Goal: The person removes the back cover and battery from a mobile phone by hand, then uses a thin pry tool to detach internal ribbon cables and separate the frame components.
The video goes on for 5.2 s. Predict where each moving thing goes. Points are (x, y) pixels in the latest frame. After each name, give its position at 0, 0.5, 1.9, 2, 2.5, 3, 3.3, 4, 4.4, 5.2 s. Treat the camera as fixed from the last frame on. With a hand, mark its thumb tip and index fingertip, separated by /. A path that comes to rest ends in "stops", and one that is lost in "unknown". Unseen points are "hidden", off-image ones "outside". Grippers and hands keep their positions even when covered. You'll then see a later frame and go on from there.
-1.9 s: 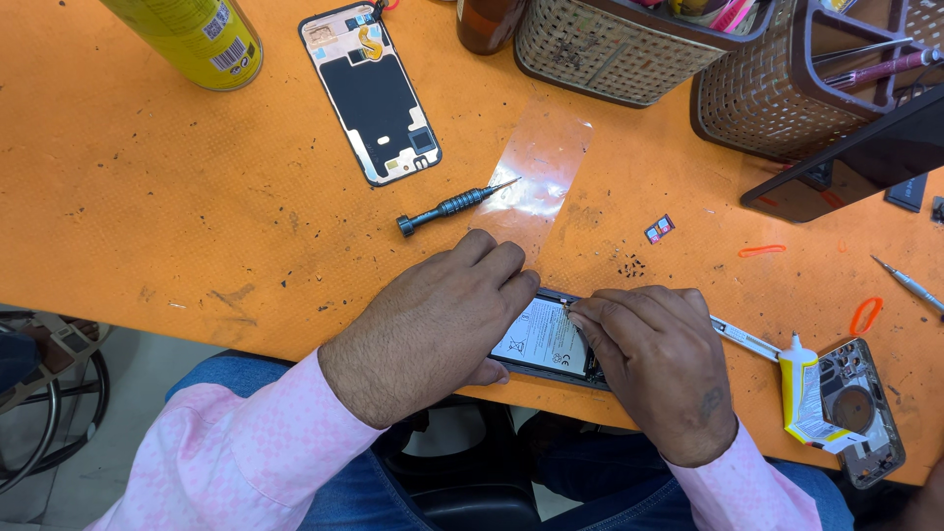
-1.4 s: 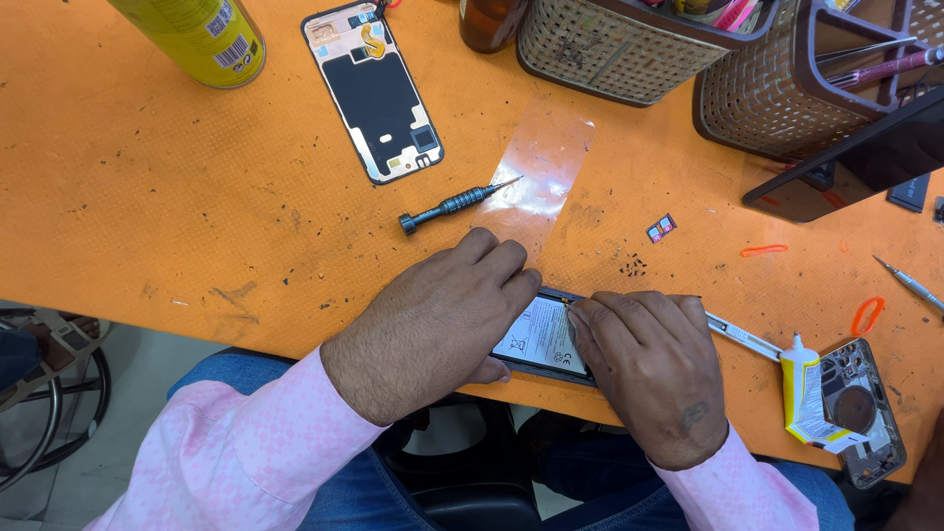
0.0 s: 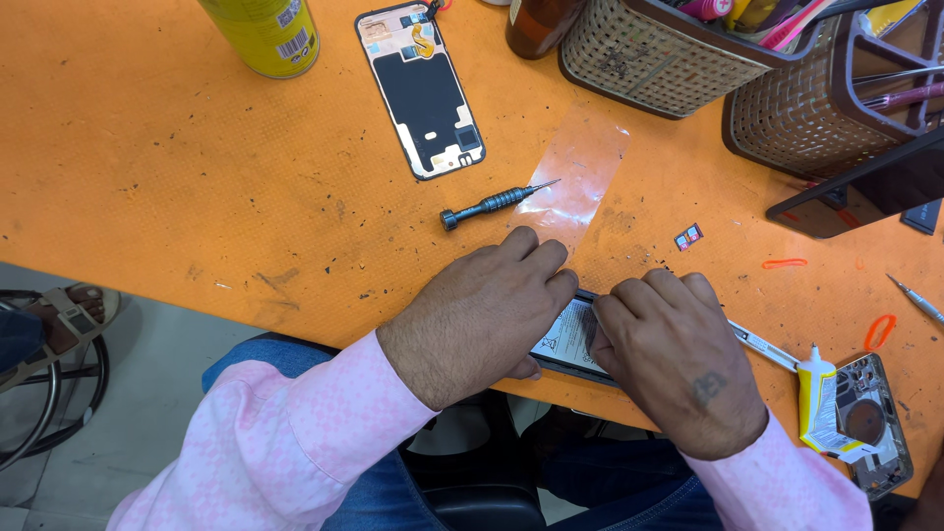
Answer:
purple phone midframe with black film: (575, 333) (572, 335) (593, 347) (593, 347) (592, 350) (580, 348) (575, 345) stops
phone body with white battery and circuit board: (572, 333) (571, 335) (590, 345) (590, 345) (589, 349) (577, 347) stops
left hand: (520, 383)/(552, 296) (522, 385)/(553, 295) (447, 128)/(421, 81) (491, 155)/(482, 118) (583, 346)/(580, 329) (562, 344)/(566, 330) (559, 345)/(564, 330) stops
right hand: (600, 338)/(609, 323) (610, 332)/(607, 318) (732, 331)/(742, 312) (733, 330)/(743, 307) (639, 375)/(658, 340) (604, 345)/(617, 328) (607, 343)/(617, 323) (606, 336)/(613, 317) (599, 334)/(610, 313) (612, 337)/(613, 316)

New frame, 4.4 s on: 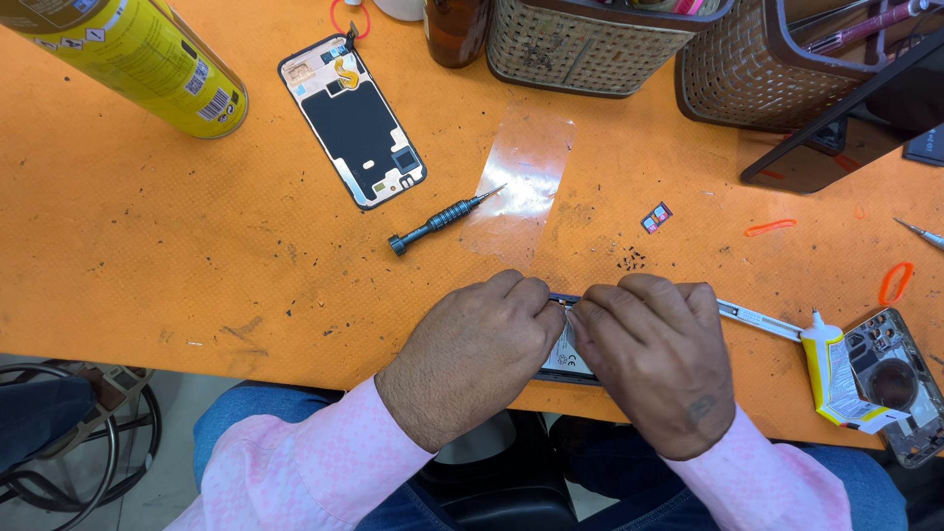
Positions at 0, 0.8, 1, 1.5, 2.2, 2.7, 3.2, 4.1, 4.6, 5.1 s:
left hand: (533, 343)/(532, 332) (532, 345)/(533, 331) (532, 346)/(533, 332) (532, 347)/(533, 334) (528, 344)/(532, 329) (531, 344)/(532, 331) (534, 342)/(545, 310) (538, 343)/(538, 311) (538, 343)/(551, 311) (522, 402)/(558, 279)
right hand: (575, 327)/(582, 305) (589, 329)/(586, 307) (584, 326)/(584, 306) (585, 342)/(586, 323) (592, 334)/(594, 312) (591, 342)/(585, 317) (581, 327)/(594, 327) (596, 331)/(603, 311) (594, 330)/(608, 305) (635, 341)/(641, 313)

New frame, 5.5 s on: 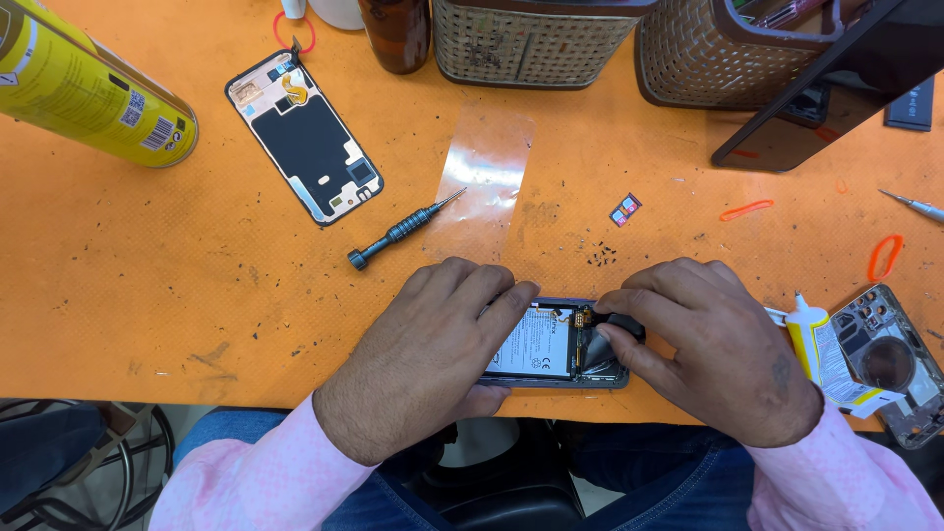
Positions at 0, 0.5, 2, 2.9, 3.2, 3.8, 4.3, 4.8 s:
purple phone midframe with black film: (540, 341) (541, 344) (552, 359) (590, 309) (582, 289) (604, 308) (598, 269) (611, 238)
left hand: (496, 406)/(529, 288) (501, 412)/(533, 295) (497, 417)/(549, 306) (534, 381)/(527, 242) (535, 351)/(520, 232) (560, 382)/(544, 245) (532, 342)/(554, 185) (530, 302)/(561, 180)
right hand: (606, 343)/(606, 307) (607, 380)/(608, 283) (588, 384)/(591, 315) (745, 445)/(699, 268) (672, 329)/(692, 249) (691, 328)/(667, 279) (679, 263)/(646, 211) (719, 218)/(680, 174)

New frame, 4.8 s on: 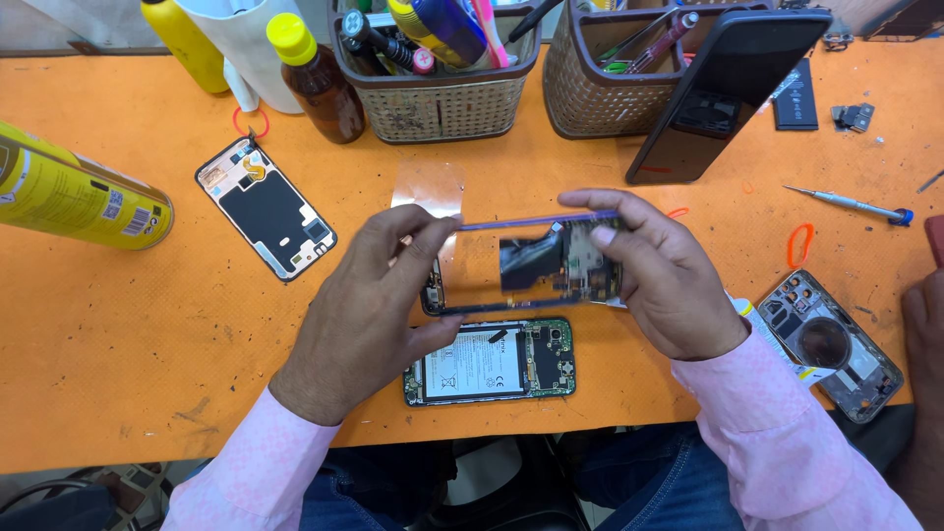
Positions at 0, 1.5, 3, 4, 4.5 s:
purple phone midframe with black film: (522, 265) (497, 201) stops
left hand: (456, 328)/(454, 223) (417, 319)/(388, 241) (413, 428)/(407, 328) (419, 432)/(418, 330) (420, 432)/(422, 329)
right hand: (605, 236)/(572, 204) (614, 301)/(570, 279) (570, 405)/(556, 319) (597, 463)/(563, 405) (596, 475)/(566, 406)

